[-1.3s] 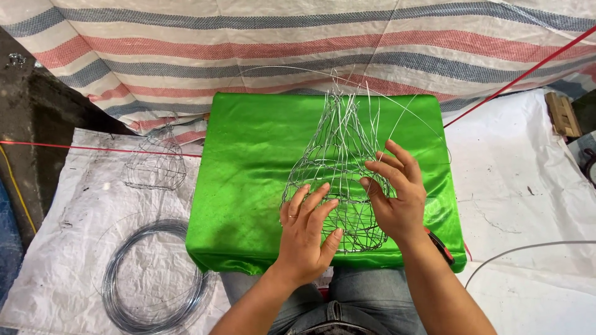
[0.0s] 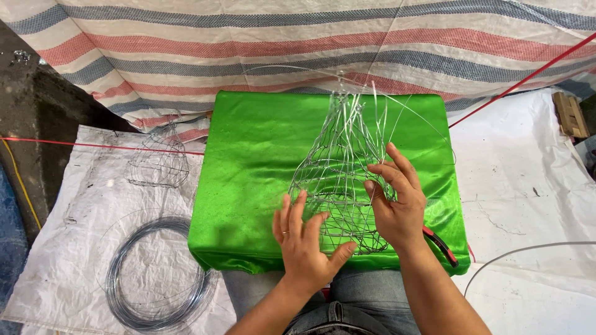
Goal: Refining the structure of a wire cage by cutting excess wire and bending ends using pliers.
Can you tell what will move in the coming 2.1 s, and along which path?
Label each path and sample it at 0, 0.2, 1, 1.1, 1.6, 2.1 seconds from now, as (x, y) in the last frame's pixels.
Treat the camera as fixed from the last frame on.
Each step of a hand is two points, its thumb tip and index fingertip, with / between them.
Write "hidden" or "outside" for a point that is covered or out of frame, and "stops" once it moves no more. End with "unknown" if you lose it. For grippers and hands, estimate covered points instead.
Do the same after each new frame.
left hand: (356, 244)/(326, 214) (350, 236)/(330, 205) (344, 233)/(316, 204) (344, 234)/(317, 205) (344, 234)/(315, 199) (343, 241)/(301, 193)
right hand: (367, 184)/(371, 171) (367, 184)/(369, 170) (369, 184)/(372, 170) (370, 184)/(373, 170) (373, 184)/(376, 170) (382, 179)/(387, 166)

